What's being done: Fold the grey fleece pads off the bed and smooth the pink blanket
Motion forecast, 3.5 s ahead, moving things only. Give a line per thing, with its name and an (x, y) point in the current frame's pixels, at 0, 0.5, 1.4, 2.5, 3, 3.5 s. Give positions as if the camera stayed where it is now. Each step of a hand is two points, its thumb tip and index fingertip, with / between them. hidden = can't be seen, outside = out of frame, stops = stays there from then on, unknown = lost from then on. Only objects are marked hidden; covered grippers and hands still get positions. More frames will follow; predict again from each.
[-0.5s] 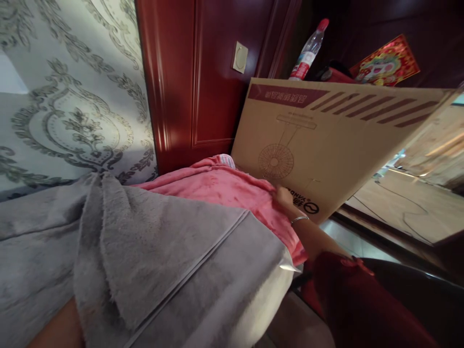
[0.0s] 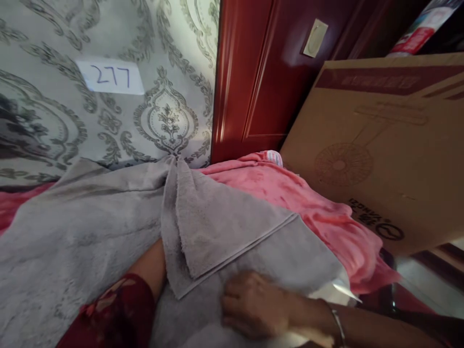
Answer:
grey fleece pad: (163, 251) (184, 236) (198, 236) (191, 261) (190, 282) (169, 312)
right hand: (225, 301)/(233, 300) (232, 190)/(230, 180) (257, 179)/(261, 172) (291, 212)/(289, 207) (332, 258)/(327, 257) (326, 246)/(326, 245)

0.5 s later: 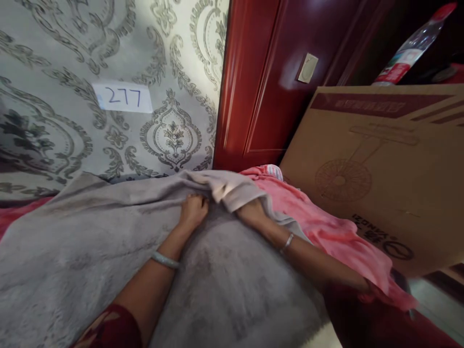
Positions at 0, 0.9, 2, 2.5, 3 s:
grey fleece pad: (185, 256) (199, 255) (193, 287) (194, 313) outside
left hand: (205, 199)/(203, 199) (172, 191)/(172, 188) outside unknown
right hand: (235, 205)/(233, 195) (259, 194)/(262, 186) (295, 229)/(292, 223) (342, 281)/(337, 279) (335, 268)/(336, 266)

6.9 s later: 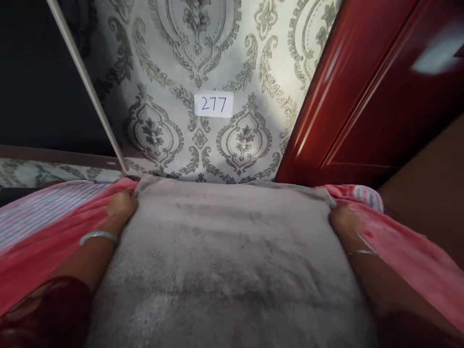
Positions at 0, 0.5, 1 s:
grey fleece pad: (232, 266) (237, 290) (237, 290)
left hand: (135, 192)/(131, 197) (233, 236)/(232, 215) (168, 198)/(164, 188)
right hand: (335, 206)/(336, 209) (239, 238)/(233, 219) (330, 215)/(329, 207)

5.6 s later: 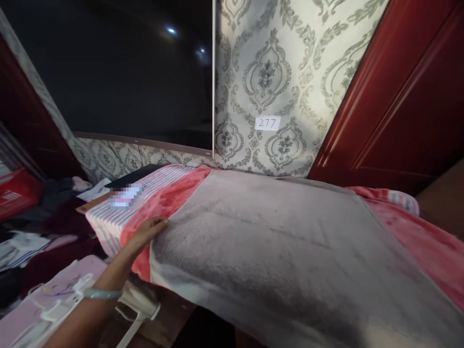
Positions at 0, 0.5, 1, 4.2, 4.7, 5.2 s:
grey fleece pad: (272, 242) (280, 237) (267, 233) (275, 222) (271, 231) (271, 231)
left hand: (172, 221)/(168, 226) (194, 194)/(192, 198) (192, 192)/(187, 196) (235, 169)/(232, 165) (241, 180)/(241, 175) (228, 170)/(222, 168)

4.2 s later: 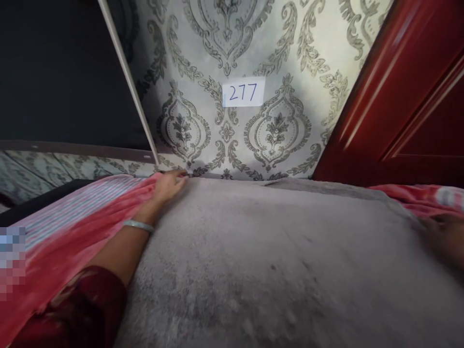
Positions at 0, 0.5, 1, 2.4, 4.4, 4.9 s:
grey fleece pad: (272, 271) (265, 284) stops
left hand: (198, 181)/(197, 173) (211, 197)/(214, 186) (191, 182)/(185, 177) unknown

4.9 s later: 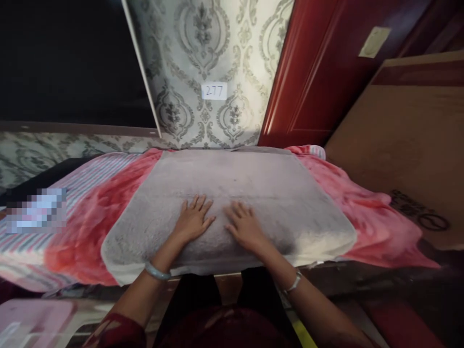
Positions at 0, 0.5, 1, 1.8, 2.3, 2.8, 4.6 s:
grey fleece pad: (228, 198) (228, 198) (228, 198) (224, 191) (227, 189) (224, 192) (241, 211)
left hand: (212, 216)/(210, 201) (210, 213)/(209, 200) (210, 209)/(209, 198) (211, 209)/(210, 193) (211, 208)/(206, 197) (211, 206)/(206, 196) (107, 277)/(108, 291)
right hand: (226, 223)/(224, 208) (312, 212)/(309, 203) (275, 227)/(273, 212) (345, 242)/(340, 242) (347, 246)/(343, 249) (346, 245)/(344, 251) unknown

